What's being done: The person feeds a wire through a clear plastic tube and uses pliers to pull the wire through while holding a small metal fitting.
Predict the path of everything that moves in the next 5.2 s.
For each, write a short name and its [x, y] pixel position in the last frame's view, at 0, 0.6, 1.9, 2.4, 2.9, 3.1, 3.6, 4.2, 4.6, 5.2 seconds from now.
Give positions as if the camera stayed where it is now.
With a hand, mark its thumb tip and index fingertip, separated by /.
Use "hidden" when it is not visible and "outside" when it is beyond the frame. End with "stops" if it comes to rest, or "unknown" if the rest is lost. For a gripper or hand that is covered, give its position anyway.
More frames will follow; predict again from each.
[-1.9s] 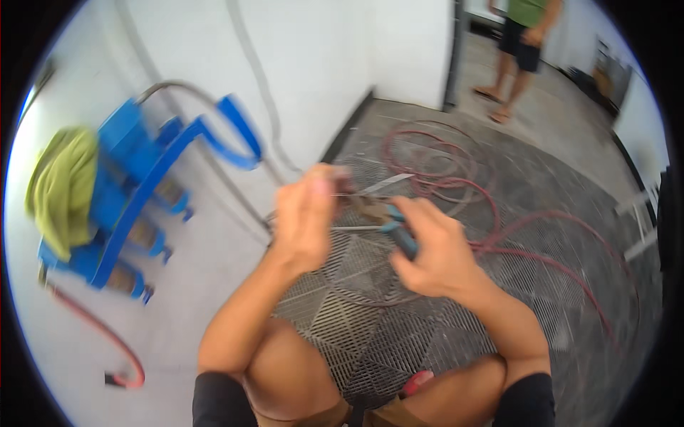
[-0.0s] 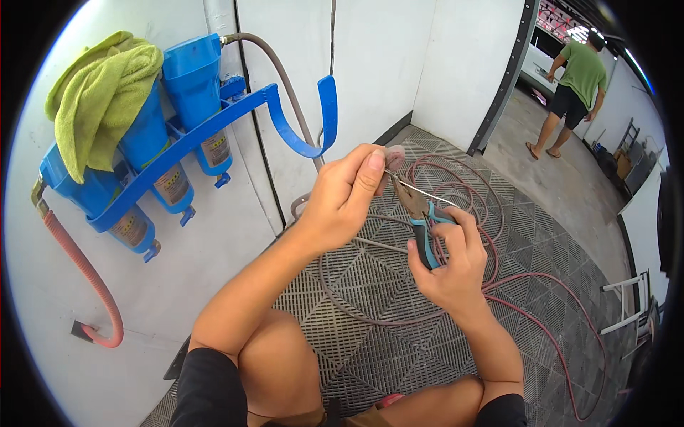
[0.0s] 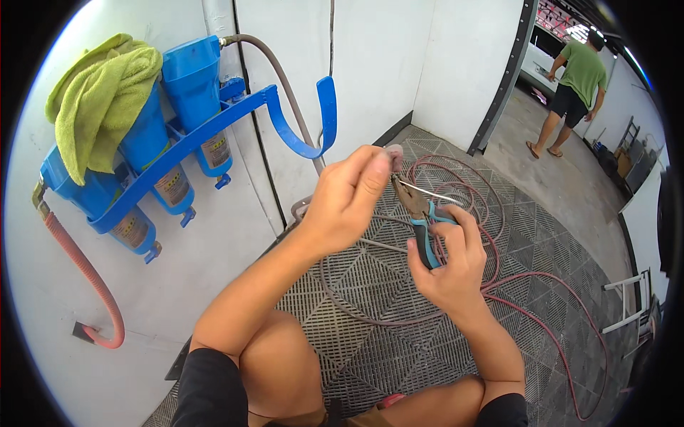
blue-handled pliers: [421, 213] [424, 203] [421, 282] [441, 229] [442, 214] [442, 211] [435, 230] [420, 268] [420, 261] [443, 208]
grey-pink hose with folded end: [392, 157] [394, 149] [400, 223] [413, 186] [423, 167] [422, 165] [430, 179] [394, 202] [405, 194] [393, 142]
thin metal wire: [421, 190] [429, 174] [419, 254] [417, 193] [429, 182] [428, 177] [428, 203] [411, 240] [421, 235] [423, 165]
left hand: [386, 158]/[395, 166] [388, 146]/[408, 169] [412, 257]/[405, 238] [416, 198]/[417, 181] [420, 179]/[423, 164] [419, 177]/[420, 163] [416, 177]/[427, 174] [390, 223]/[397, 224] [402, 200]/[414, 205] [395, 145]/[406, 153]
right hand: [416, 244]/[435, 229] [424, 234]/[434, 208] [442, 283]/[402, 306] [434, 246]/[455, 231] [435, 237]/[444, 221] [435, 235]/[446, 218] [424, 251]/[423, 237] [451, 271]/[400, 279] [450, 286]/[424, 295] [445, 240]/[452, 215]

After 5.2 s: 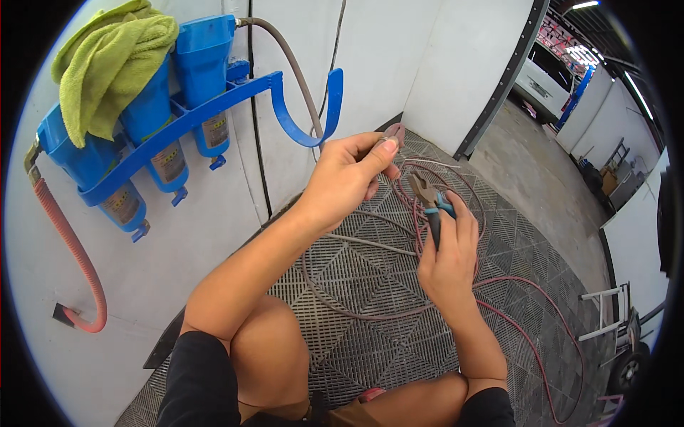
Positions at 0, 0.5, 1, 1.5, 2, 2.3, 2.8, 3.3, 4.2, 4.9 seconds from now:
blue-handled pliers: [433, 204] [429, 197] [428, 201] [430, 215] [418, 278] [410, 252] [400, 265] [399, 265] [390, 273] [409, 262]
grey-pink hose with folded end: [392, 137] [401, 143] [413, 155] [416, 167] [422, 214] [410, 189] [392, 204] [392, 206] [383, 216] [390, 201]
thin metal wire: [419, 161] [420, 167] [420, 178] [425, 188] [428, 248] [423, 222] [395, 230] [397, 230] [389, 250] [406, 234]
left hand: [395, 139]/[402, 149] [408, 151]/[410, 155] [416, 166]/[419, 166] [404, 159]/[414, 168] [413, 197]/[431, 212] [404, 186]/[415, 193] [406, 214]/[394, 205] [408, 210]/[393, 209] [403, 219]/[381, 218] [411, 212]/[384, 200]
right hand: [433, 235]/[440, 211] [427, 226]/[436, 202] [421, 220]/[437, 207] [420, 227]/[430, 209] [431, 280]/[390, 306] [434, 263]/[389, 275] [412, 275]/[376, 279] [412, 275]/[370, 278] [407, 282]/[362, 279] [430, 276]/[408, 296]

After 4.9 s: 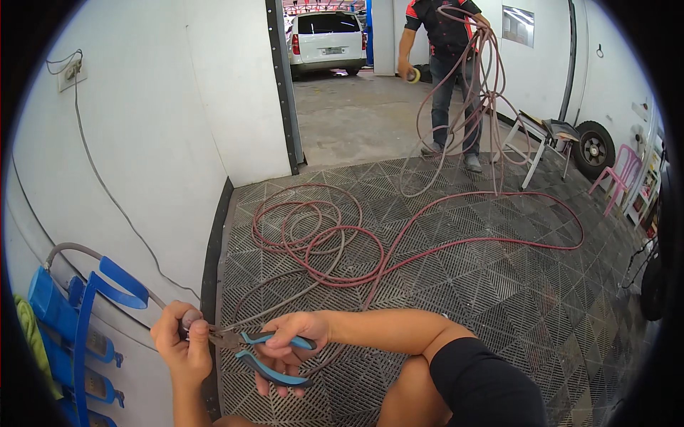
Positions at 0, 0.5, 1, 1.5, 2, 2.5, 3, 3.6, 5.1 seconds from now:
blue-handled pliers: [245, 345] [259, 353] [252, 292] [250, 280] [243, 285] [240, 283] [235, 333] [250, 350] hidden
grey-pink hose with folded end: [191, 319] [204, 338] [161, 276] [188, 269] [190, 269] [200, 263] [197, 303] [210, 321] [219, 314]
thin metal wire: [221, 330] [231, 346] [180, 274] [211, 271] [218, 270] [222, 260] [219, 326] [234, 343] [236, 321]
left hand: [206, 317]/[194, 318] [216, 344]/[210, 334] [152, 276]/[171, 271] [181, 269]/[197, 268] [183, 267]/[200, 268] [194, 278]/[199, 260] [184, 313]/[198, 287] [204, 329]/[208, 314] [219, 323]/[219, 311]
right hand: [270, 339]/[269, 366] [294, 347]/[293, 374] [273, 329]/[250, 314] [276, 301]/[258, 280] [258, 304]/[251, 286] [241, 297]/[241, 271] [242, 328]/[236, 353] [264, 361]/[241, 369] [352, 354]/[362, 352]

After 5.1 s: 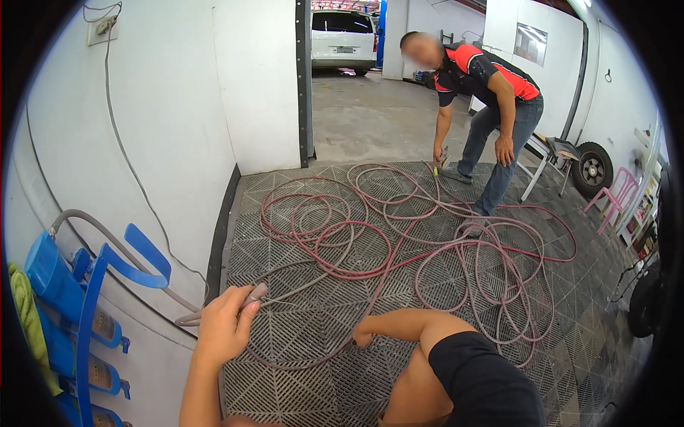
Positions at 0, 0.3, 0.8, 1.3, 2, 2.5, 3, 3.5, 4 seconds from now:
grey-pink hose with folded end: [255, 295] [256, 299] [258, 300] [254, 298] [258, 298] [265, 308] [265, 310] [267, 300] [261, 299]
thin metal wire: [274, 302] [274, 307] [278, 310] [278, 312] [284, 310] [290, 314] [293, 313] [295, 311] hidden
left hand: [256, 304]/[255, 291] [259, 307]/[259, 292] [265, 308]/[263, 289] [253, 306]/[257, 278] [259, 307]/[263, 279] [276, 313]/[273, 301] [272, 313]/[267, 317] [268, 298]/[266, 307] [266, 297]/[264, 302]
right hand: [362, 346]/[371, 344] [366, 344]/[370, 341] [364, 346]/[370, 343] [365, 346]/[370, 342] [364, 347]/[374, 342] [366, 346]/[368, 341] [362, 346]/[370, 342] [359, 210]/[366, 211] [401, 81]/[399, 91]

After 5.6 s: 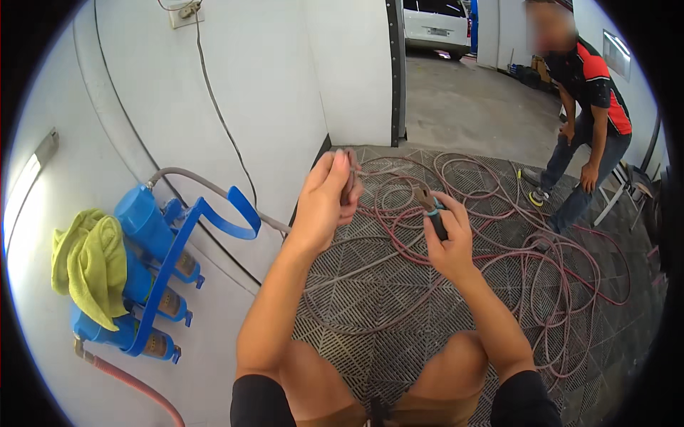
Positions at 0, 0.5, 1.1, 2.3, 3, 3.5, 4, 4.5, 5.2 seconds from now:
blue-handled pliers: [432, 208] [415, 207] [424, 211] [423, 217] [420, 221] [419, 220] [414, 222] [397, 228] [384, 261]
grey-pink hose with folded end: [349, 171] [362, 165] [376, 177] [385, 186] [387, 196] [386, 194] [383, 192] [370, 193] [369, 218]
thin metal wire: [376, 173] [396, 166] [406, 190] [417, 203] [416, 208] [417, 207] [412, 207] [397, 204] [375, 236]
left hand: [341, 150]/[357, 170] [352, 142]/[370, 165] [373, 170]/[383, 184] [383, 175]/[393, 200] [384, 179]/[393, 205] [382, 179]/[394, 202] [377, 179]/[389, 201] [364, 184]/[380, 199] [366, 220]/[374, 205]
right hand: [428, 223]/[430, 214] [414, 224]/[418, 208] [423, 227]/[430, 209] [418, 229]/[424, 218] [417, 232]/[421, 221] [415, 232]/[420, 220] [406, 231]/[416, 222] [386, 234]/[399, 214] [394, 250]/[369, 274]

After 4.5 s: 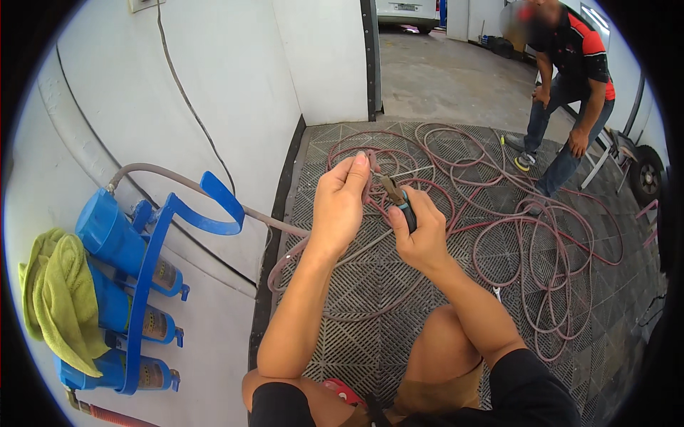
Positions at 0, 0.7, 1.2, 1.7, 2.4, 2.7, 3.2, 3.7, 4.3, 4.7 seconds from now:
blue-handled pliers: [401, 202] [392, 241] [404, 218] [415, 231] [438, 286] [423, 291] [423, 295] [422, 293] [426, 294] [429, 293]
grey-pink hose with folded end: [369, 164] [371, 194] [386, 170] [381, 139] [391, 140] [369, 131] [345, 131] [350, 136] [394, 152] [402, 150]
thin metal wire: [400, 175] [379, 213] [393, 190] [382, 149] [392, 155] [381, 145] [358, 158] [361, 163] [398, 167] [402, 157]
left hand: [362, 154]/[379, 170] [370, 196]/[373, 179] [383, 183]/[384, 163] [381, 152]/[380, 137] [385, 153]/[382, 133] [376, 154]/[370, 139] [357, 167]/[352, 159] [358, 173]/[346, 168] [380, 177]/[375, 172] [386, 174]/[383, 166]
right hand: [390, 211]/[401, 187] [402, 228]/[376, 258] [420, 222]/[408, 244] [417, 249]/[408, 252] [438, 297]/[447, 292] [424, 304]/[433, 298] [424, 308]/[433, 302] [425, 306]/[433, 300] [428, 305]/[436, 298] [430, 306]/[439, 298]

